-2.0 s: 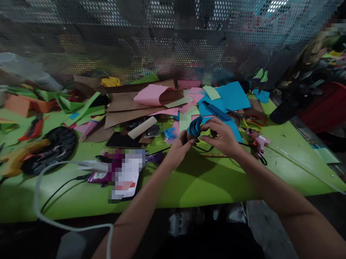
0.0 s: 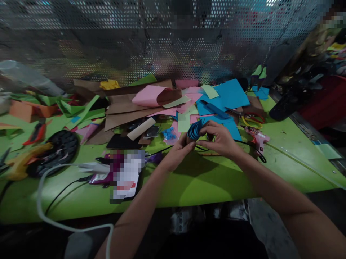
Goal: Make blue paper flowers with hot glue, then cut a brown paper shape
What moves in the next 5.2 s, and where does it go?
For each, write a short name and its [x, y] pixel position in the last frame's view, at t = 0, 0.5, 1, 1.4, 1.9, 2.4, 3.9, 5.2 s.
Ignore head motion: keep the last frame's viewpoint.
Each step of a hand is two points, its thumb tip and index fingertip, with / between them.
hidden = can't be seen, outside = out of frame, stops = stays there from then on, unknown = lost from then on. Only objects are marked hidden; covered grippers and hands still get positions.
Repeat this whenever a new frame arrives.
folded blue paper petal bundle: [195, 131] [196, 131] [197, 130] [195, 129] [195, 129] [195, 134] [203, 147] [210, 155]
pink hot glue gun: [259, 138] [259, 138] [259, 138] [259, 138] [259, 138] [259, 138] [263, 141] [240, 143]
left hand: [196, 142]/[194, 142] [199, 143]/[194, 139] [198, 141]/[194, 137] [197, 141]/[192, 139] [198, 141]/[193, 138] [192, 143]/[190, 134] [199, 149]/[197, 146] [205, 157]/[202, 158]
right hand: [196, 141]/[198, 138] [195, 141]/[202, 139] [192, 142]/[199, 137] [194, 140]/[200, 133] [192, 142]/[198, 134] [207, 128]/[202, 123] [263, 138]/[266, 144] [244, 151]/[238, 146]

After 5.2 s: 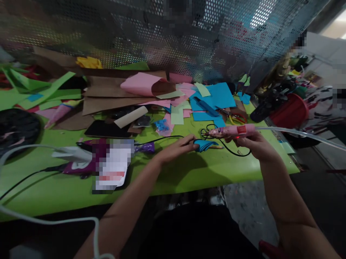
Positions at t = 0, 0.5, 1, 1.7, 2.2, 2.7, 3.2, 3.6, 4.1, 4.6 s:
folded blue paper petal bundle: [204, 145] [204, 148] [205, 150] [205, 149] [204, 148] [206, 151] [206, 152] [205, 148] [204, 147] hidden
pink hot glue gun: [234, 132] [228, 136] [223, 137] [228, 137] [231, 138] [227, 137] [222, 140] [229, 137] [229, 136] [256, 122]
left hand: [200, 146]/[196, 148] [199, 147]/[200, 144] [199, 150]/[203, 142] [200, 149]/[200, 147] [200, 149]/[198, 151] [201, 152]/[203, 147] [202, 152]/[202, 151] [201, 150]/[199, 150] [201, 148]/[196, 150] unknown
right hand: [235, 139]/[229, 137] [229, 144]/[219, 139] [223, 145]/[223, 145] [228, 143]/[230, 144] [231, 145]/[235, 146] [227, 145]/[233, 145] [221, 146]/[232, 146] [229, 145]/[230, 144] [229, 143]/[234, 143] [256, 127]/[247, 133]

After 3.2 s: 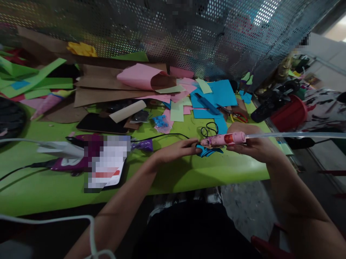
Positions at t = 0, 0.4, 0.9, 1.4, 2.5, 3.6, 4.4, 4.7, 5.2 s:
folded blue paper petal bundle: [207, 151] [206, 147] [205, 147] hidden [205, 144] [203, 146] [200, 133] [200, 133] [198, 128]
pink hot glue gun: [225, 140] [232, 136] [234, 136] [261, 122] [253, 141] stops
right hand: [225, 146]/[235, 147] [232, 145]/[232, 144] [232, 143]/[237, 144] [260, 127]/[249, 133] [214, 144]/[211, 139] [212, 140]/[209, 142] [204, 136]/[203, 139] [203, 137]/[202, 144] [209, 135]/[207, 134]

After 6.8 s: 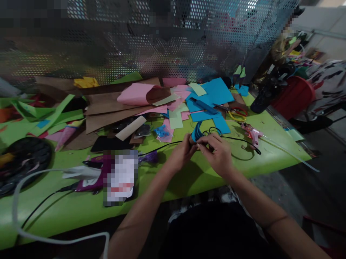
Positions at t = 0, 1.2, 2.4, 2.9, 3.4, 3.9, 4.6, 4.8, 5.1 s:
folded blue paper petal bundle: [197, 133] [206, 150] [206, 148] [184, 127] [184, 128] [185, 128] [194, 134] stops
left hand: [198, 145]/[193, 143] [195, 151]/[201, 146] [196, 153]/[198, 150] [191, 139]/[188, 130] [191, 137]/[188, 130] [191, 137]/[189, 130] [190, 143]/[190, 136] [188, 144]/[189, 136] [187, 145]/[190, 136]
right hand: [200, 144]/[197, 145] [204, 147]/[200, 146] [200, 147]/[195, 135] [199, 117]/[204, 126] [200, 126]/[199, 126] [199, 126]/[200, 129] [199, 131]/[199, 131] [200, 133]/[200, 132] [201, 134]/[198, 132]

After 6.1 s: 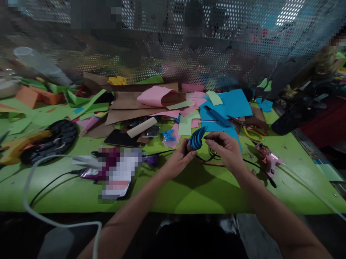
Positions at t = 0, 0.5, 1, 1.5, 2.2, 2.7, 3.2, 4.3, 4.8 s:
left hand: [196, 151]/[194, 148] [195, 149]/[192, 150] [197, 150]/[192, 150] [198, 152]/[191, 153] [197, 146]/[190, 151] [198, 148]/[190, 152] [199, 148]/[192, 149] [194, 147]/[188, 150] [194, 144]/[190, 148]
right hand: [206, 141]/[205, 140] [202, 145]/[202, 145] [202, 147]/[202, 147] [203, 147]/[201, 150] [204, 149]/[195, 146] [203, 150]/[196, 149] [203, 150]/[196, 145] [200, 151]/[197, 148] [206, 145]/[201, 140]

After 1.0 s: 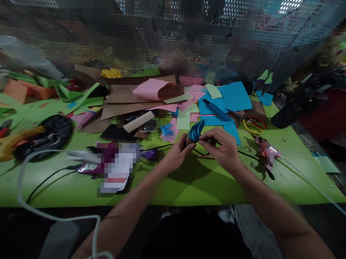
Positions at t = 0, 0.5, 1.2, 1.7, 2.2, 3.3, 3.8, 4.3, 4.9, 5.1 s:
left hand: [196, 143]/[190, 144] [197, 146]/[190, 147] [195, 140]/[188, 145] [196, 141]/[188, 146] [197, 142]/[190, 143] [193, 141]/[186, 144] [192, 138]/[189, 142] [193, 139]/[191, 141] stops
right hand: [201, 140]/[200, 141] [202, 140]/[199, 143] [203, 143]/[193, 140] [202, 144]/[194, 142] [201, 143]/[194, 139] [198, 145]/[195, 142] [204, 139]/[199, 134] [201, 141]/[196, 138] [200, 143]/[197, 142] [199, 144]/[197, 143]

